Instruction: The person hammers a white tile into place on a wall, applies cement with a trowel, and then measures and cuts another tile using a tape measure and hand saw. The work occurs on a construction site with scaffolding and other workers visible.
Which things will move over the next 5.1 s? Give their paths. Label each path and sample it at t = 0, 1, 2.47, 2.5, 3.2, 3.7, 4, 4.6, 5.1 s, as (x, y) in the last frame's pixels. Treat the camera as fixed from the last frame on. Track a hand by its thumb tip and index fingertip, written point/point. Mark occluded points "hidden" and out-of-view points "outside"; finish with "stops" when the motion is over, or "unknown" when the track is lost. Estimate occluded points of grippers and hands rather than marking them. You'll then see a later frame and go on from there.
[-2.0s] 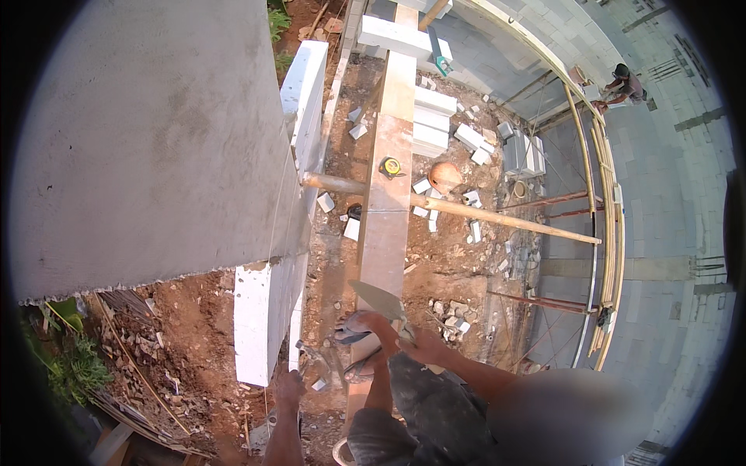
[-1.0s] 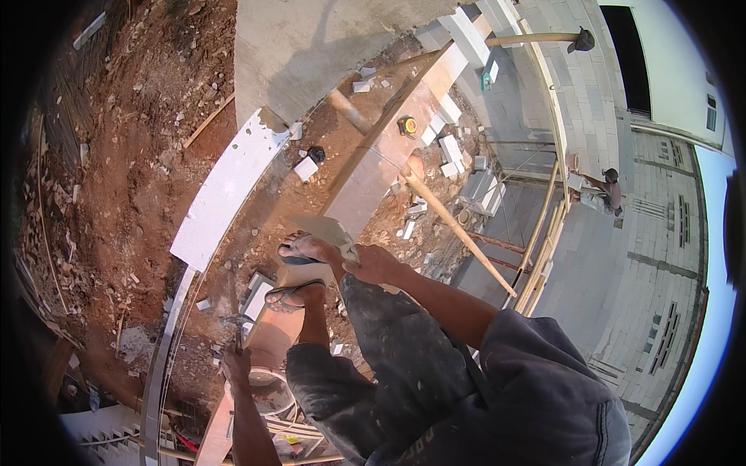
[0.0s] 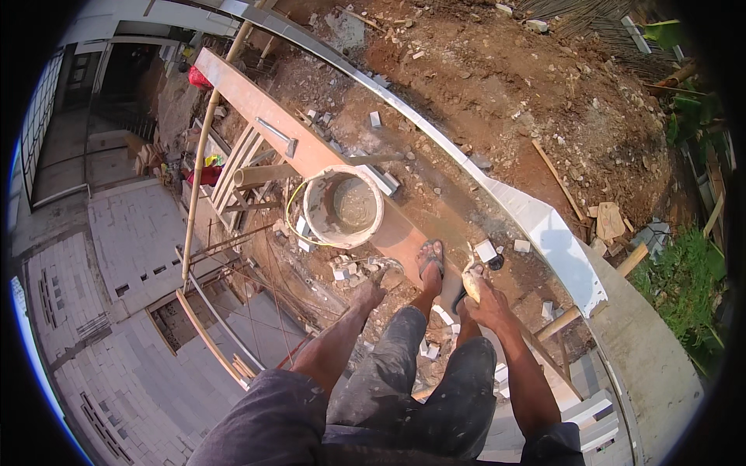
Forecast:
trowel with wooden handle: (471, 277) (368, 210) (368, 210) (368, 210) (368, 210) (368, 210) (368, 210) (370, 210) (374, 207)
metal claw hammer: (378, 280) (377, 294) (546, 292) (545, 286) (541, 288) (509, 264) (495, 236) (519, 262) (347, 199)
mortar bucket with yellow handle: (344, 207) (344, 207) (344, 207) (344, 207) (344, 207) (344, 207) (334, 206) stops
left hand: (382, 289)/(374, 284) (373, 278)/(376, 280) (410, 342)/(405, 341) (409, 341)/(403, 342) (353, 289)/(357, 292) (311, 230)/(301, 240) (303, 226)/(315, 230) (323, 225)/(335, 235) (358, 240)/(357, 231)
right hand: (469, 302)/(475, 274) (403, 281)/(410, 279) (531, 298)/(535, 301) (531, 298)/(535, 301) (534, 308)/(542, 305) (502, 286)/(509, 293) (487, 258)/(496, 265) (501, 272)/(506, 286) (339, 213)/(346, 222)

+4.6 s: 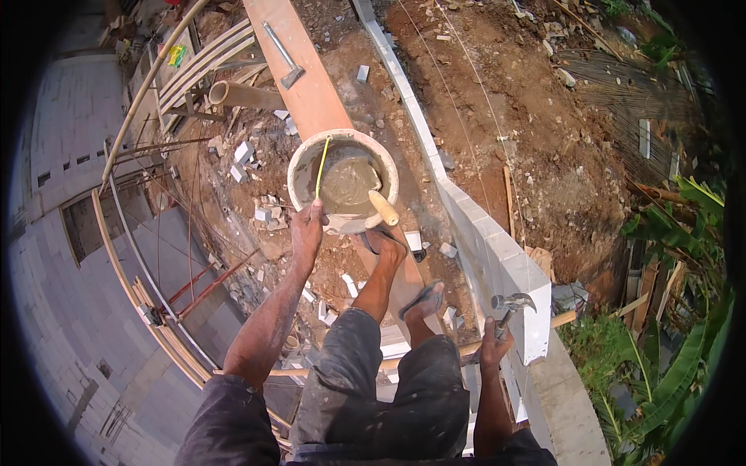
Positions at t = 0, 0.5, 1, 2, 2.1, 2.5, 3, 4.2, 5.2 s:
trowel with wooden handle: (379, 202) (383, 199) (385, 169) (391, 83) (391, 75) (374, 34) outside outside outside
metal claw hammer: (507, 316) (356, 181) (366, 139) (359, 0) outside outside outside hidden outside
mortar bucket with yellow handle: (343, 181) (343, 177) (348, 166) (354, 64) (354, 59) (341, 26) outside outside outside
left hand: (319, 200)/(324, 214) (354, 231)/(353, 219) (264, 304)/(263, 299) (209, 165)/(212, 163) (213, 173)/(215, 173) (234, 159)/(236, 160) (202, 148)/(206, 151) (166, 33)/(171, 40) outside
right hand: (488, 318)/(487, 331) (348, 196)/(351, 209) (372, 143)/(370, 156) (403, 23)/(398, 41) (403, 17)/(396, 32) outside outside outside outside

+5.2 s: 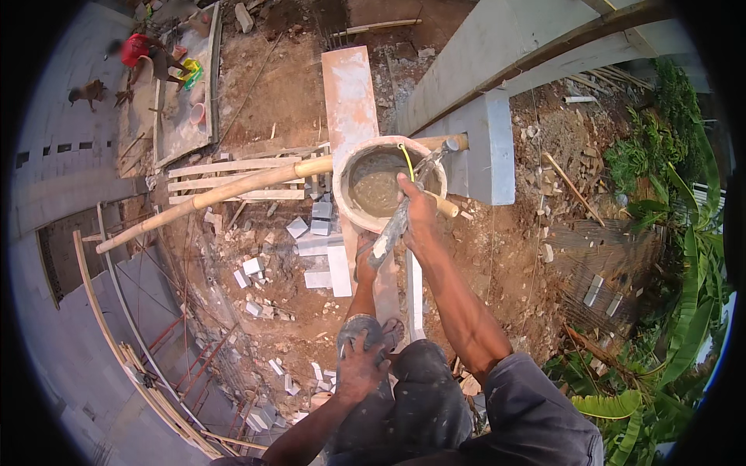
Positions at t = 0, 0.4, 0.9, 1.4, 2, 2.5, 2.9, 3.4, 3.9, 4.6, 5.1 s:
trowel with wooden handle: (441, 204) (404, 162) (404, 160) (404, 160) (404, 160) (404, 160) (404, 160) hidden hidden hidden hidden
metal claw hammer: (416, 177) (366, 138) (402, 236) (392, 224) (383, 212) (383, 212) (383, 212) (383, 212) hidden hidden hidden
mortar bucket with yellow handle: (388, 184) (365, 150) (383, 153) (383, 153) (383, 153) (383, 153) (383, 153) (383, 153) (383, 153) (383, 153) hidden
left hand: (388, 365)/(381, 346) (391, 358)/(384, 340) (387, 353)/(379, 338) (381, 354)/(376, 340) (357, 331)/(353, 322) (341, 315)/(340, 304) (428, 298)/(436, 289) (506, 284)/(520, 280) (492, 261)/(503, 256) (480, 373)/(487, 370) (474, 358)/(480, 347)
right hand: (402, 177)/(400, 190) (355, 126)/(353, 134) (395, 254)/(402, 250) (369, 219)/(368, 209) (408, 285)/(411, 286) (409, 305)/(407, 302) (381, 384)/(376, 382) (312, 391)/(304, 386) (265, 345)/(258, 334) (297, 380)/(291, 372) (306, 408)/(301, 400)

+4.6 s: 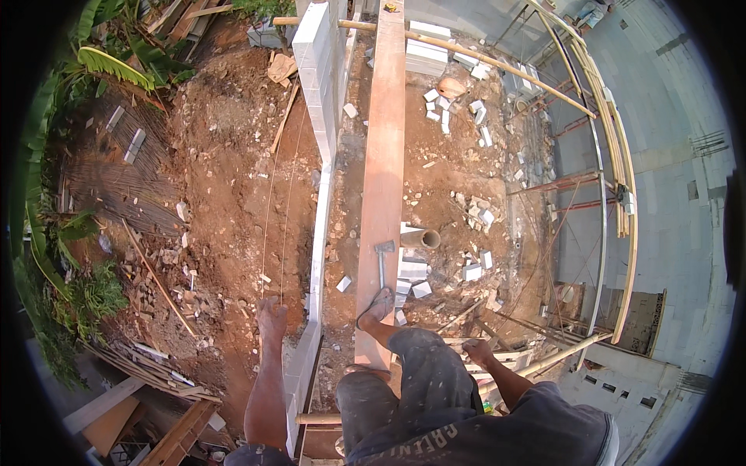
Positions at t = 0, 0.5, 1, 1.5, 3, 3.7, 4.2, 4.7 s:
left hand: (286, 309)/(275, 299) (305, 361)/(296, 356) (287, 280)/(287, 284) (284, 194)/(278, 202) outside unknown
right hand: (465, 346)/(465, 352) (473, 325)/(473, 328) (482, 275)/(481, 277) (481, 239)/(480, 240) (485, 88)/(480, 91) (459, 26)/(458, 32) (437, 19)/(439, 26) (400, 20)/(403, 20)

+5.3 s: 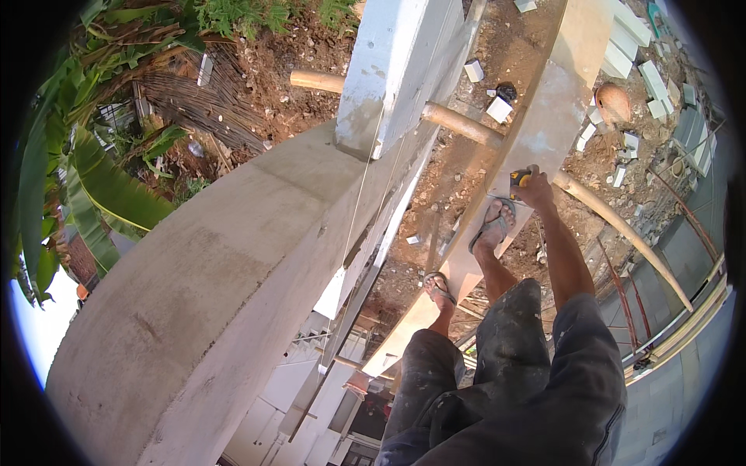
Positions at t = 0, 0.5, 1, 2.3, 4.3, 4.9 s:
yellow and black tape measure: (521, 178) (477, 347) (376, 455) (343, 441) (327, 451) (323, 444)
right hand: (513, 194)/(531, 173) (471, 335)/(481, 295) (388, 426)/(376, 413) (320, 428)/(328, 410) (343, 433)/(344, 419) (334, 429)/(336, 417)

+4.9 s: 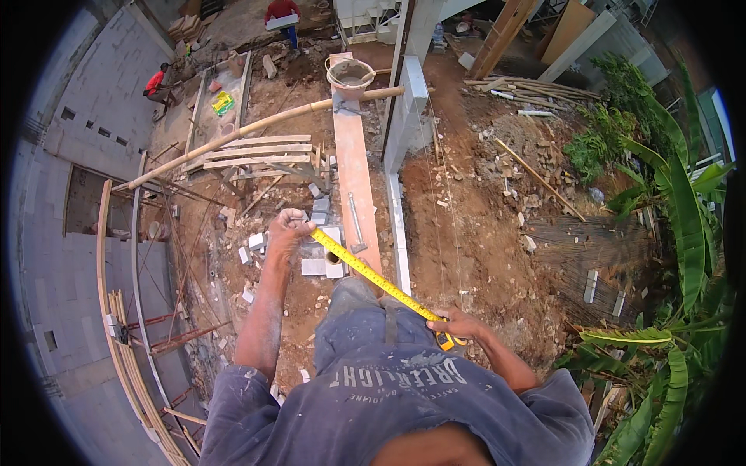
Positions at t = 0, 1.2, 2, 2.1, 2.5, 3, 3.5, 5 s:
yellow and black tape measure: (444, 339) (440, 191) (408, 175) (403, 174) (413, 146) (420, 146) (415, 137) (411, 143)
left hand: (312, 225)/(300, 214) (231, 155)/(229, 157) (346, 139)/(344, 135) (338, 142)/(338, 136) (333, 133)/(329, 132) (331, 122)/(325, 123) (331, 117)/(326, 118) (331, 114)/(328, 115)
right hand: (428, 326)/(429, 325) (423, 168)/(434, 188) (414, 158)/(415, 174) (409, 157)/(408, 172) (419, 132)/(418, 145) (425, 131)/(427, 143) (423, 127)/(423, 134) (421, 137)/(419, 142)

